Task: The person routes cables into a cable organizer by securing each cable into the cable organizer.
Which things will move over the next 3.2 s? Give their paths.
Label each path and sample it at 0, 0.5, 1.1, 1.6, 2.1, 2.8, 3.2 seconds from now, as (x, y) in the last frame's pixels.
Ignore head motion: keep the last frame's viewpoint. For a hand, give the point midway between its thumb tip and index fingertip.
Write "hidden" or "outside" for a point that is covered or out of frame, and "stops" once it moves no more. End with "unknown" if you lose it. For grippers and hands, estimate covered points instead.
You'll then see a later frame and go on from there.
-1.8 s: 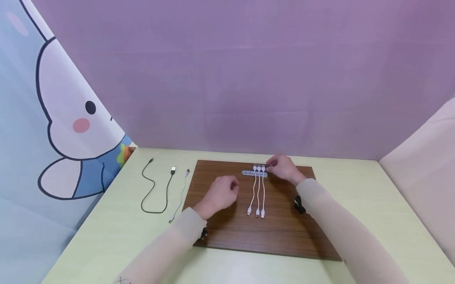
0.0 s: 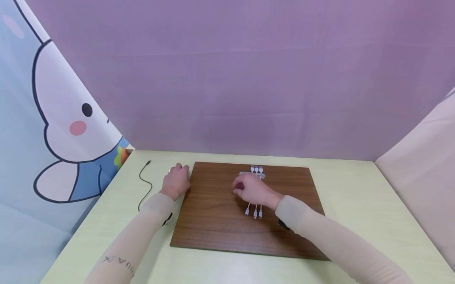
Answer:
short white USB cable: hidden hidden (178, 200) (187, 197) (202, 188) (215, 185) (222, 181)
left hand: (184, 176) (184, 174) (185, 170) (193, 168) (202, 162) (212, 155) (219, 150)
right hand: (232, 191) (226, 195) (217, 195) (207, 199) (198, 204) (212, 204) (219, 202)

